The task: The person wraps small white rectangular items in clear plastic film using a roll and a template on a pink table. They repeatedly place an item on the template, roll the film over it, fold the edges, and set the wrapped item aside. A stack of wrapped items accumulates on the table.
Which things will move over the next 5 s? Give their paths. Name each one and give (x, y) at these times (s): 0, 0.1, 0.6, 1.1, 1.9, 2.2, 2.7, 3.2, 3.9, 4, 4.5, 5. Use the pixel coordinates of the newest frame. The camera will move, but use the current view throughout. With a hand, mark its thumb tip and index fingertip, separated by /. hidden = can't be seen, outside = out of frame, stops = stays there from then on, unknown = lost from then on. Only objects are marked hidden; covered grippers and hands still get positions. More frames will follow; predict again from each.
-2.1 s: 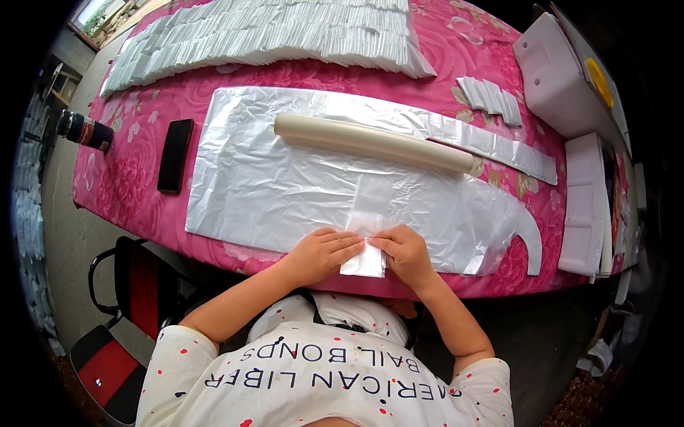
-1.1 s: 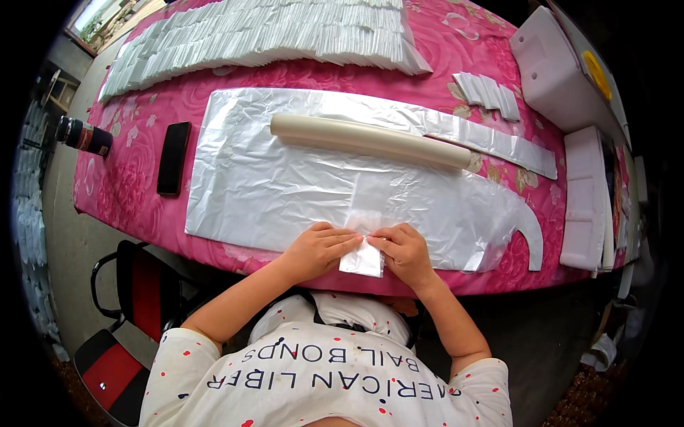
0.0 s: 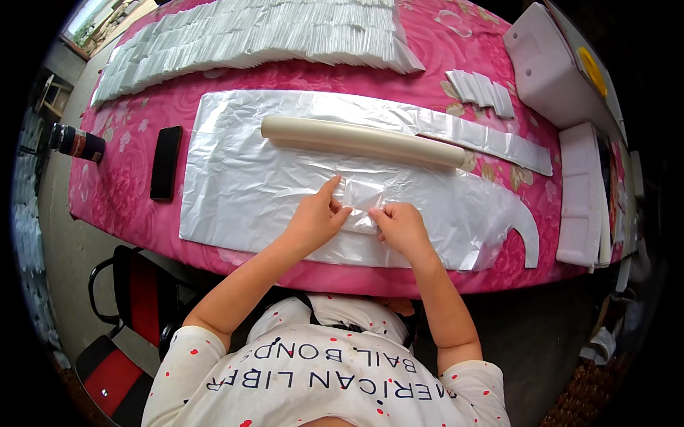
cream plastic tube: (363, 140) (363, 140) (363, 140) (363, 140) (363, 140) (363, 140) (363, 140) (357, 153) (384, 201) (388, 203) (396, 214) (398, 214)
small folded white plastic bag: (362, 206) (364, 206) (371, 207) (370, 208) (389, 193) (396, 188) (508, 105) (520, 112) stops
translucent plastic bag with handles: (314, 179) (314, 179) (314, 179) (314, 179) (314, 179) (314, 179) (314, 179) (314, 179) (314, 179) (314, 179) (314, 179) (340, 171)
left hand: (349, 211)/(339, 180) (349, 211)/(340, 178) (388, 243)/(375, 184) (381, 241)/(365, 179) (289, 297)/(291, 290) (305, 273)/(307, 260) (301, 265)/(307, 254) (320, 255)/(329, 236) (398, 257)/(399, 209) (401, 259)/(403, 212) (410, 271)/(412, 228) (412, 272)/(414, 231)
right hand: (372, 211)/(377, 226) (373, 208)/(377, 224) (375, 207)/(378, 224) (390, 220)/(397, 211) (285, 292)/(278, 274) (417, 185)/(420, 181) (483, 100)/(489, 91) (401, 209)/(407, 178) (458, 216)/(467, 192) (493, 212)/(502, 193) (460, 227)/(472, 204) (508, 220)/(517, 204)

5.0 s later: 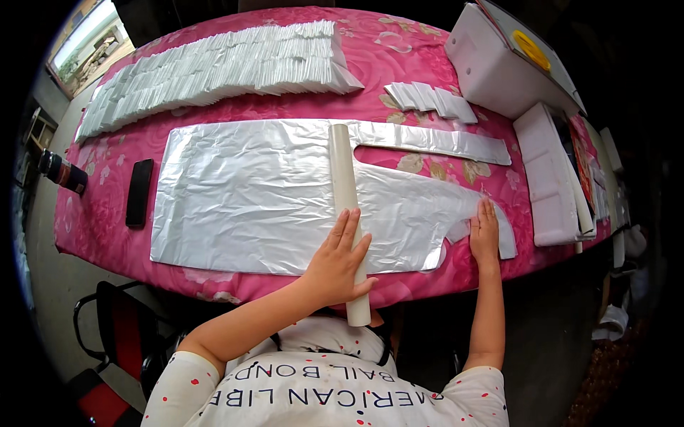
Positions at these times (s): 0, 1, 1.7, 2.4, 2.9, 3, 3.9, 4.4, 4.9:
translucent plastic bag with handles: (297, 195) (303, 199) (297, 200) (292, 198) (289, 199) (289, 200) (280, 199) stops
left hand: (372, 278)/(368, 237) (328, 241)/(331, 240) (213, 204)/(215, 187) (339, 236)/(340, 202) (338, 236)/(339, 203) (339, 237)/(340, 203) (344, 237)/(341, 203) (346, 237)/(345, 203) (338, 168)/(341, 149)
right hand: (473, 217)/(479, 200) (335, 295)/(342, 278) (351, 297)/(362, 294) (352, 243)/(369, 246) (375, 126)/(369, 126) (402, 121)/(397, 118) (270, 157)/(262, 153) (186, 266)/(174, 237) (350, 258)/(344, 230)

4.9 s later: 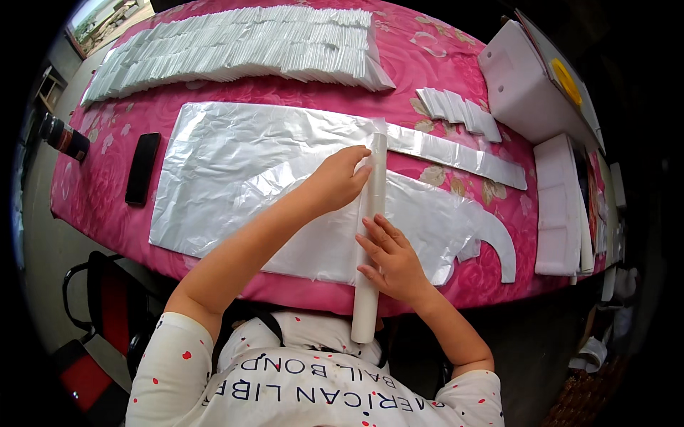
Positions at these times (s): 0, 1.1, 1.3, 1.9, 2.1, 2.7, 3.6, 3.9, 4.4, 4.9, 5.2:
cream plastic tube: (371, 233) (373, 233) (374, 233) (367, 233) (347, 233) (237, 212) (188, 189) (181, 197) (229, 187) (265, 194) (262, 202)
translucent plastic bag with handles: (289, 190) (299, 190) (297, 190) (286, 189) (270, 189) (232, 190) (189, 180) (183, 177) (232, 165) (270, 172) (265, 176)
left hand: (362, 171)/(368, 151) (322, 214)/(336, 184) (356, 226)/(364, 194) (348, 230)/(354, 191) (297, 218)/(301, 174) (209, 291)/(200, 256) (190, 279)/(162, 245) (180, 299)/(201, 273) (238, 310)/(255, 284) (274, 308)/(273, 288) (264, 311)/(277, 294)
right hand: (362, 265)/(360, 236) (365, 266)/(362, 237) (368, 266)/(362, 236) (371, 270)/(368, 231) (326, 266)/(318, 228) (224, 239)/(209, 208) (163, 203)/(159, 175) (165, 174)/(186, 152) (229, 187)/(218, 176) (257, 208)/(245, 191) (249, 217)/(246, 209)

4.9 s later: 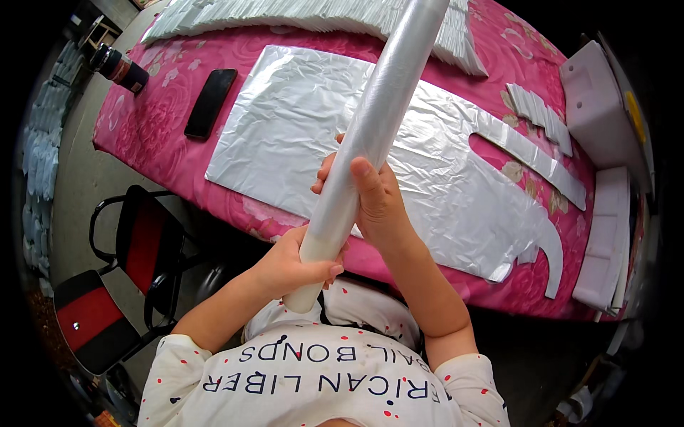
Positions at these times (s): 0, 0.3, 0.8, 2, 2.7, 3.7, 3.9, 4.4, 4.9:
cream plastic tube: (366, 144) (361, 152) (359, 139) (353, 174) (330, 172) (264, 147) (269, 147) (341, 167) (424, 209)
translucent plastic bag with handles: (374, 123) (369, 126) (365, 122) (365, 136) (323, 135) (253, 110) (265, 107) (301, 126) (318, 143)
left hand: (344, 271)/(343, 249) (336, 271)/(348, 255) (348, 256)/(344, 233) (348, 256)/(346, 252) (334, 239)/(329, 226) (248, 138)/(259, 120) (266, 129)/(262, 110) (256, 145)/(243, 116) (253, 144)/(241, 111)
right hand: (365, 154)/(336, 138) (351, 163)/(334, 158) (356, 172)/(355, 169) (327, 215)/(335, 218) (265, 193)/(274, 189) (238, 189)/(232, 172) (240, 206)/(238, 183) (306, 207)/(309, 190) (360, 178)/(369, 149)

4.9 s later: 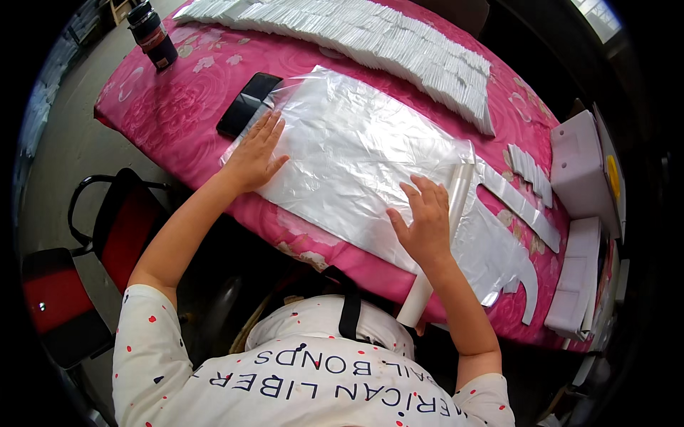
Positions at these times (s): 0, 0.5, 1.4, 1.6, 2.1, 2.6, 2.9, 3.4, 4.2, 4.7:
translucent plastic bag with handles: (358, 171) (368, 169) (401, 187) (408, 190) (406, 191) (411, 194) (411, 195) (401, 192) (411, 193) (402, 191)
left hand: (287, 157)/(282, 120) (297, 161)/(294, 125) (284, 163)/(287, 126) (288, 164)/(294, 126) (325, 188)/(333, 149) (308, 153)/(307, 118) (311, 155)/(308, 119) unknown
right hand: (392, 209)/(405, 186) (384, 168)/(386, 164) (550, 279)/(559, 278) (531, 254)/(539, 241) (531, 228)/(534, 223) (466, 251)/(485, 229) (523, 277)/(536, 272) (520, 231)/(529, 220) (496, 250)/(505, 234) (522, 284)/(530, 276)

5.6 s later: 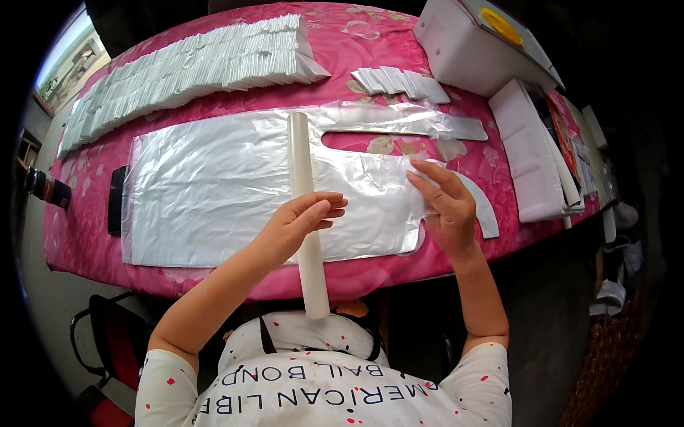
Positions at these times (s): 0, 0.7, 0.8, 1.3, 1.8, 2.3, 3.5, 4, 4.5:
translucent plastic bag with handles: (269, 189) (260, 190) (265, 189) (260, 191) (251, 191) (249, 192) (261, 193) (225, 188) (232, 191)
left hand: (327, 206)/(342, 198) (237, 208)/(242, 208) (211, 208)/(218, 209) (154, 209)/(158, 210) (143, 200)/(141, 186) (295, 215)/(296, 182) (299, 217)/(300, 186) (235, 179)/(228, 153) (216, 188)/(213, 176)
right hand: (424, 193)/(409, 174) (475, 172)/(472, 158) (499, 180)/(500, 176) (330, 301)/(344, 292) (314, 306)/(325, 316) (310, 302)/(328, 316) (482, 85)/(472, 79) (244, 207)/(219, 170) (263, 214)/(244, 154)

